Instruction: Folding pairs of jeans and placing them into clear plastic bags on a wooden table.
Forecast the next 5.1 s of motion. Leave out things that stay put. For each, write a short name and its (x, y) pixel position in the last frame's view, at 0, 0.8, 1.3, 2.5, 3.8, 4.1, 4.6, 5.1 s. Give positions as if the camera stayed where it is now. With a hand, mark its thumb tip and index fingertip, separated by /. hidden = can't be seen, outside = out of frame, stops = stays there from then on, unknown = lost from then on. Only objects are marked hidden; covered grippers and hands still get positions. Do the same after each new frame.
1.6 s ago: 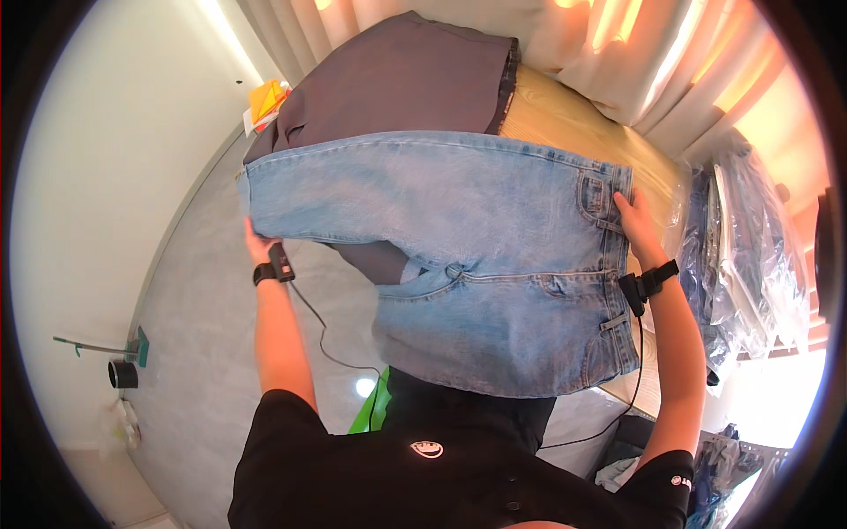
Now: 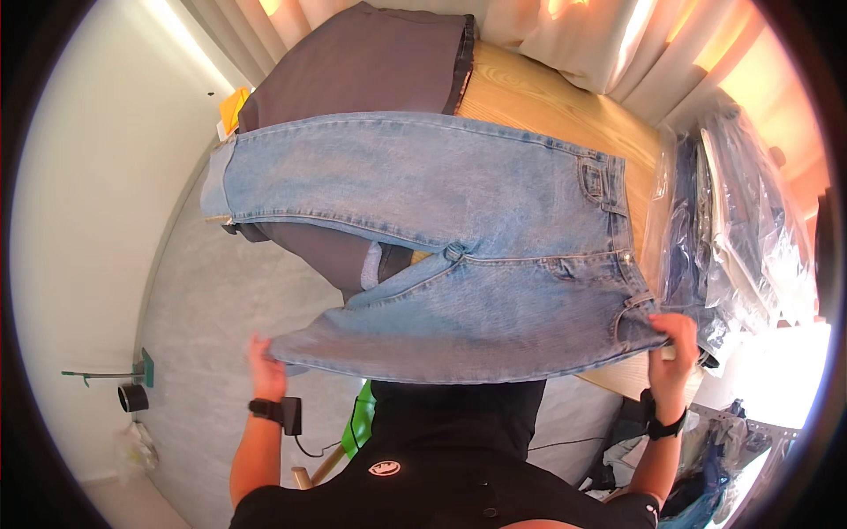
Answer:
light blue jeans: (430, 198) (402, 196) (425, 239) (461, 273) (454, 267) (444, 265) stops
left hand: (271, 339)/(266, 327) (217, 194)/(212, 208) (195, 185)/(192, 187) (236, 144)/(232, 142) (242, 205)/(248, 218) (238, 214)/(250, 214) (240, 221)/(249, 219) (250, 220)/(268, 226)
right hand: (662, 342)/(662, 325) (609, 200)/(626, 191) (670, 276)/(685, 258) (683, 330)/(682, 334) (662, 371)/(684, 360) (668, 373)/(681, 355) (665, 371)/(668, 358) (665, 372)/(661, 355)

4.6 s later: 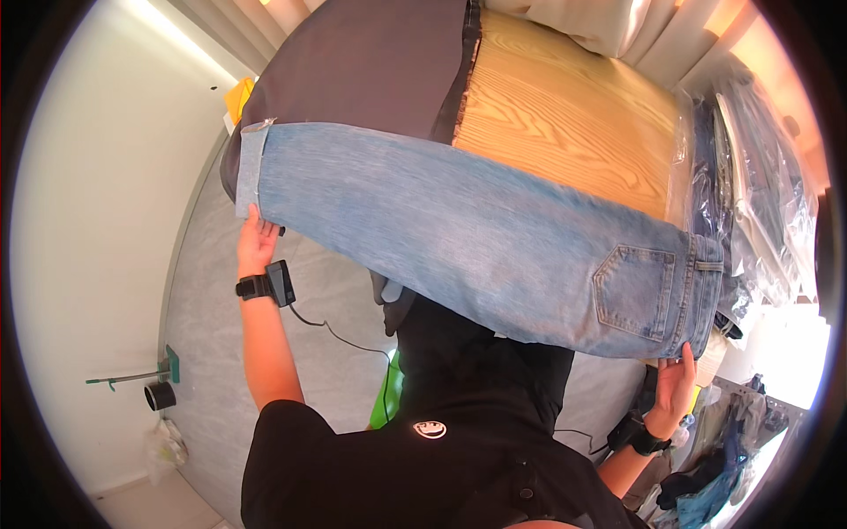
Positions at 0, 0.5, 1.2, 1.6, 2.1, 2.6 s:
left hand: (257, 203)/(266, 201) (268, 202)/(287, 206) (261, 193)/(273, 199) (260, 192)/(273, 194) (257, 200)/(274, 201) (230, 214)/(236, 216)
right hand: (689, 344)/(692, 331) (689, 346)/(686, 328) (663, 325)/(667, 310) stops

